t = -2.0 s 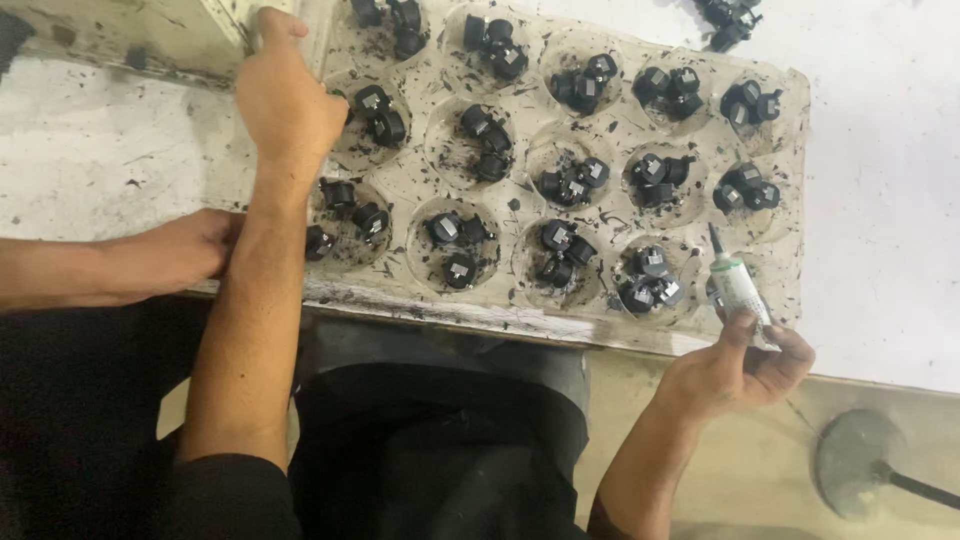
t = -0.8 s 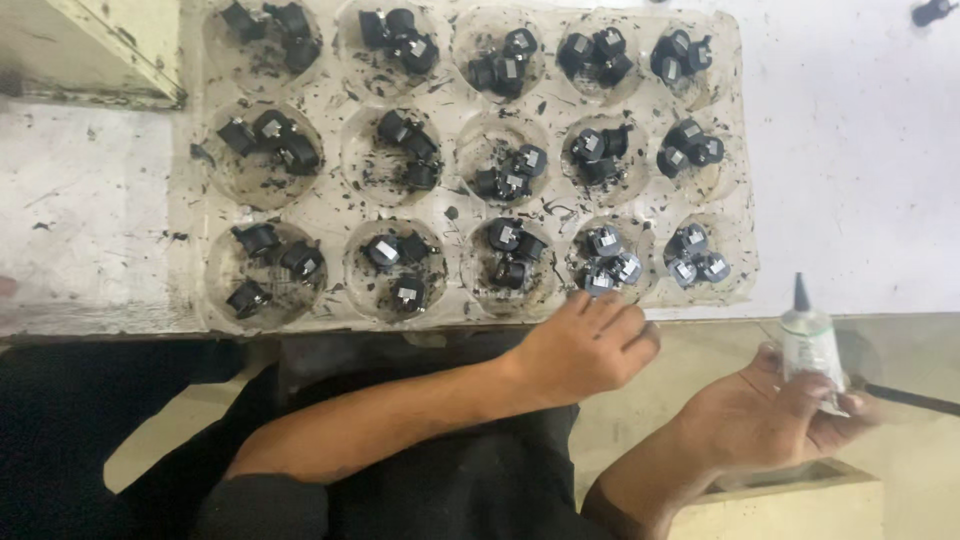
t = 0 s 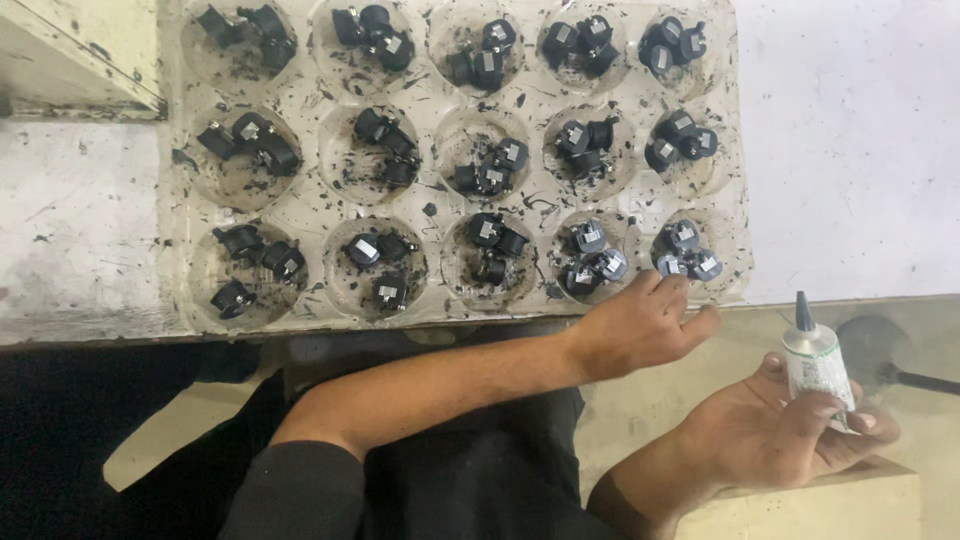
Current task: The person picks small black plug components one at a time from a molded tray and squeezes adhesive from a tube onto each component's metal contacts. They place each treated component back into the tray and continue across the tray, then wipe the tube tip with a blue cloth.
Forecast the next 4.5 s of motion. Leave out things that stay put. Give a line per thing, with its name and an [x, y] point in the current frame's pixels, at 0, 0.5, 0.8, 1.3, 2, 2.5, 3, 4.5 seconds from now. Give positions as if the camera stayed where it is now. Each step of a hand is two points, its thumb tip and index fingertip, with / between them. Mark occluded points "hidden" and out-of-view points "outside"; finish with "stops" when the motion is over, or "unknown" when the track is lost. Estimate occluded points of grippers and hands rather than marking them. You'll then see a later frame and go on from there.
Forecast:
white adhesive tube with black nozzle: [818, 368] [753, 347] [667, 349] [566, 315] [537, 345] [538, 345] [537, 346] [551, 331]
small black plug component: [490, 268] [476, 264] [466, 261] [442, 265] [431, 281] [435, 277] [431, 275] [450, 289]
left hand: [682, 327]/[709, 307] [522, 272]/[471, 264] [473, 274]/[446, 254] [449, 293]/[429, 219] [435, 309]/[431, 246] [440, 306]/[434, 246] [439, 302]/[430, 244] [442, 303]/[459, 263]
right hand: [842, 398]/[856, 409] [776, 385]/[786, 391] [691, 378]/[717, 385] [582, 340]/[626, 356] [557, 356]/[586, 378] [538, 385]/[580, 387] [541, 366]/[577, 385] [570, 340]/[615, 366]

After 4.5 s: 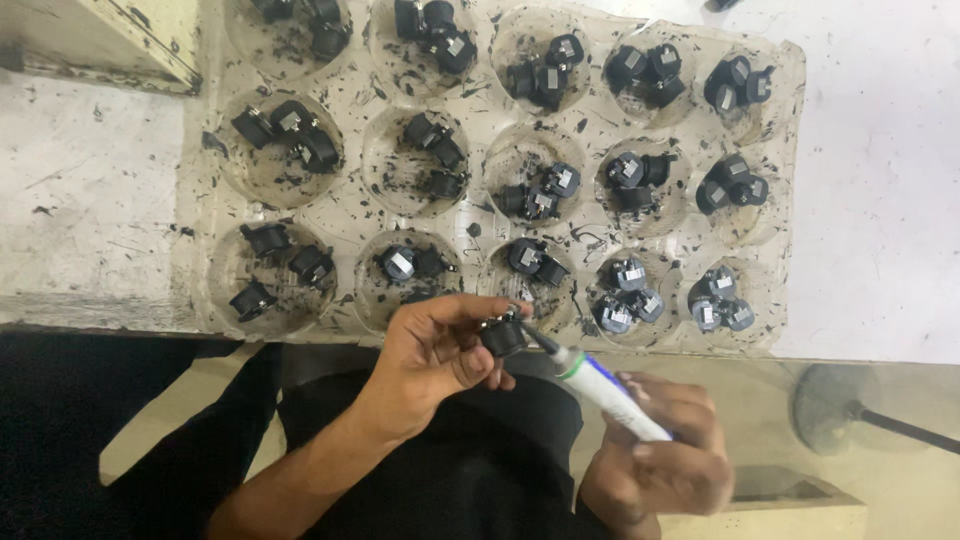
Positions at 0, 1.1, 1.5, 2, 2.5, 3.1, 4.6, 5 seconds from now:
white adhesive tube with black nozzle: [600, 388] [688, 411] [676, 398] [591, 420] [589, 421] [588, 420] [598, 411] [638, 407]
small black plug component: [502, 333] [523, 310] stops
small black plug component: [525, 255] [528, 261] [505, 276] [498, 348] [498, 344] [496, 338] [514, 352] [514, 326]
left hand: [493, 348]/[512, 305] [517, 285]/[535, 244] [511, 302]/[505, 258] [497, 371]/[503, 319] [499, 373]/[509, 312] [496, 366]/[504, 309] [497, 370]/[521, 331] [515, 350]/[513, 296]
right hand: [623, 403]/[666, 436] [706, 432]/[745, 462] [684, 416]/[725, 452] [604, 430]/[643, 468] [605, 444]/[630, 467] [601, 421]/[623, 469] [610, 416]/[643, 461] [658, 429]/[696, 460]

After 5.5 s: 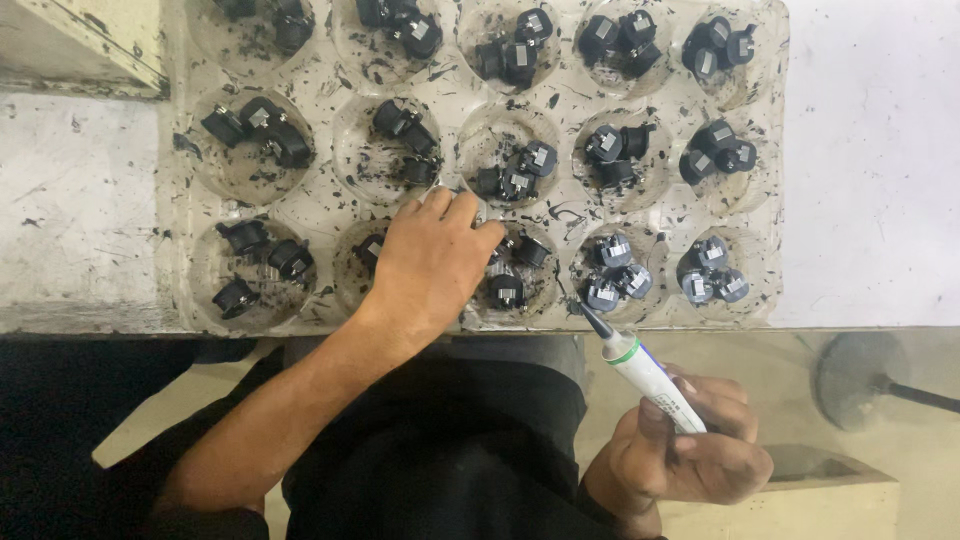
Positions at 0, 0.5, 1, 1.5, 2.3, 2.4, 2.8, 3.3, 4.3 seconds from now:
white adhesive tube with black nozzle: [646, 376] [657, 376] [657, 381] [688, 356] [603, 207] [599, 216] [589, 230] [575, 268] [573, 325]
small black plug component: [531, 251] [520, 219] [507, 184] [492, 143] [475, 149] [476, 155] [480, 175] [471, 212] [469, 253]
left hand: [477, 255]/[485, 241] [539, 259]/[548, 239] [546, 247]/[549, 236] [494, 173]/[478, 118] [487, 192]/[487, 122] [482, 195]/[488, 127] [484, 214]/[489, 146] [476, 246]/[483, 180] [476, 287]/[479, 225]
right hand: [668, 393]/[708, 434] [673, 387]/[711, 431] [669, 398]/[707, 435] [705, 386]/[740, 413] [623, 225]/[669, 242] [625, 234]/[669, 249] [614, 242]/[648, 269] [600, 277]/[627, 314] [594, 328]/[623, 380]

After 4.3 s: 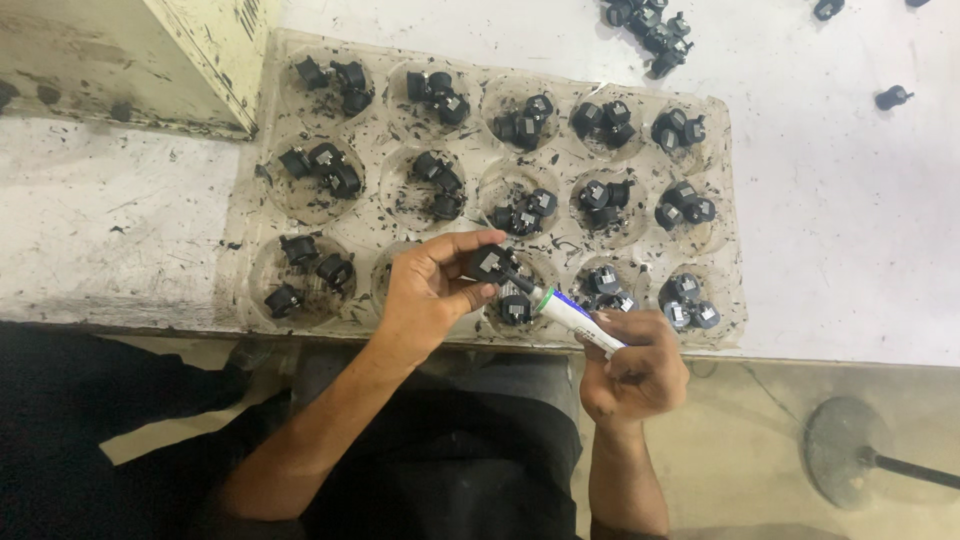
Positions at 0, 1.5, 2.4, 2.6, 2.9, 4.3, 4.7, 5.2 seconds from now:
white adhesive tube with black nozzle: [576, 320] [584, 339] [561, 362] [558, 360] [554, 359] [692, 340] [688, 344] [584, 358]
small black plug component: [490, 264] [501, 297] [490, 294] [490, 295] [489, 294] [539, 289] stops
small black plug component: hidden hidden hidden hidden hidden [515, 208] [507, 181] [490, 284]
left hand: [495, 293]/[500, 240] [477, 300]/[506, 282] [498, 321]/[497, 268] [498, 320]/[497, 268] [496, 318]/[495, 267] [513, 230]/[503, 199] [510, 205]/[516, 175] [499, 306]/[499, 258]
right hand: [593, 324]/[619, 362] [599, 340]/[627, 385] [572, 376]/[602, 414] [569, 371]/[600, 411] [563, 366]/[597, 407] [706, 364]/[734, 400] [699, 363]/[726, 396] [595, 363]/[635, 392]

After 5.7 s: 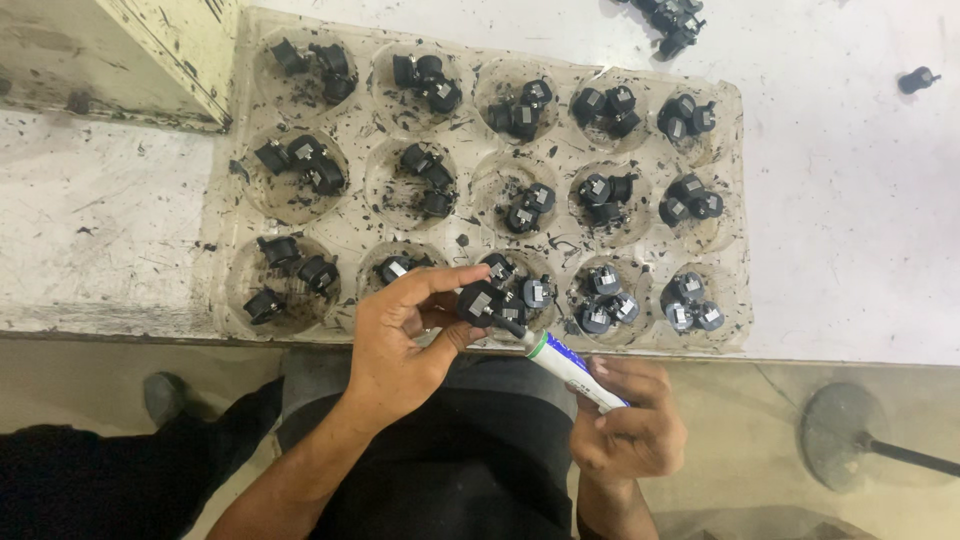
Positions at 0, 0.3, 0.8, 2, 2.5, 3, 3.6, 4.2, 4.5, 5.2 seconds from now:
white adhesive tube with black nozzle: [569, 368] [567, 368] [565, 366] [574, 361] [572, 365] [622, 355] [661, 361] [659, 366] [644, 366] [589, 398]
small black plug component: [480, 303] [480, 304] [476, 298] [494, 316] [489, 320] [492, 180] [495, 178] stops
small black plug component: [521, 218] [521, 218] [521, 218] [521, 218] [521, 218] [521, 218] [519, 212] [517, 206] [447, 262] [476, 317]
left hand: [474, 325]/[483, 272] [476, 330]/[485, 275] [475, 326]/[480, 271] [486, 331]/[496, 294] [472, 328]/[490, 298] [488, 208]/[494, 167] [536, 210]/[515, 174] [526, 227]/[514, 166] [468, 286]/[471, 239] [492, 343]/[485, 278]
right hand: [585, 368]/[613, 410] [594, 385]/[612, 412] [586, 379]/[608, 413] [595, 371]/[613, 412] [594, 376]/[615, 412] [629, 365]/[664, 410] [665, 376]/[696, 417] [664, 384]/[694, 422] [650, 388]/[681, 422] [597, 406]/[637, 447]

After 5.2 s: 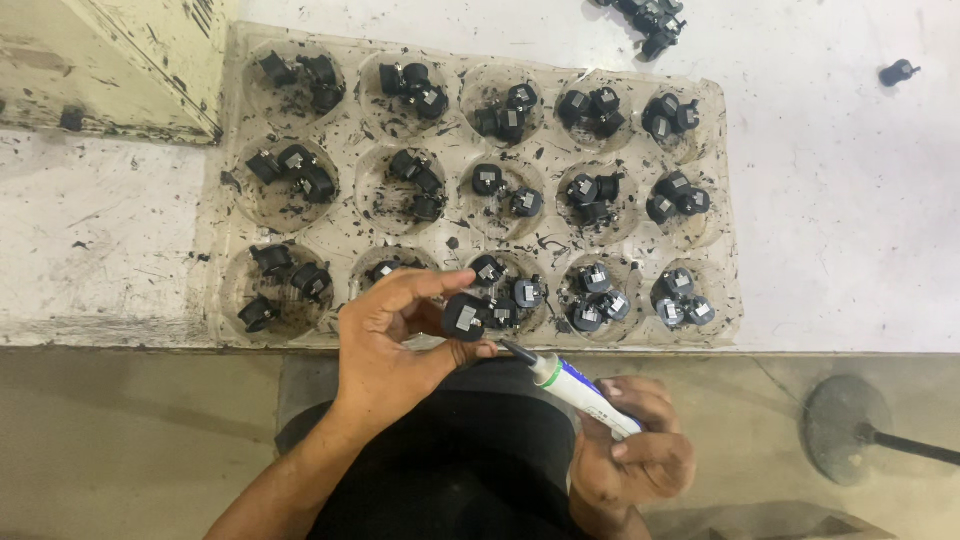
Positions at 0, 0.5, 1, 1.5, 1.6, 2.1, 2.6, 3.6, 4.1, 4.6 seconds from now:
white adhesive tube with black nozzle: [581, 393] [564, 382] [566, 382] [566, 383] [566, 384] [588, 371] [567, 370] [625, 367] [638, 372] [649, 368]
small black plug component: [466, 316] [475, 317] [479, 318] [475, 313] [476, 312] [484, 318] [487, 327] [479, 238] [487, 211] hidden
left hand: [483, 342]/[473, 277] [477, 339]/[480, 284] [478, 345]/[488, 287] [473, 341]/[483, 283] [474, 342]/[480, 285] [487, 342]/[486, 290] [476, 342]/[491, 307] [485, 261]/[485, 214] [502, 232]/[465, 214] [518, 227]/[509, 184]
right hand: [589, 400]/[629, 440] [578, 390]/[615, 426] [591, 394]/[614, 432] [588, 394]/[612, 431] [587, 391]/[610, 430] [594, 375]/[627, 417] [589, 378]/[610, 419] [632, 378]/[670, 419] [643, 383]/[673, 423] [651, 383]/[685, 423]

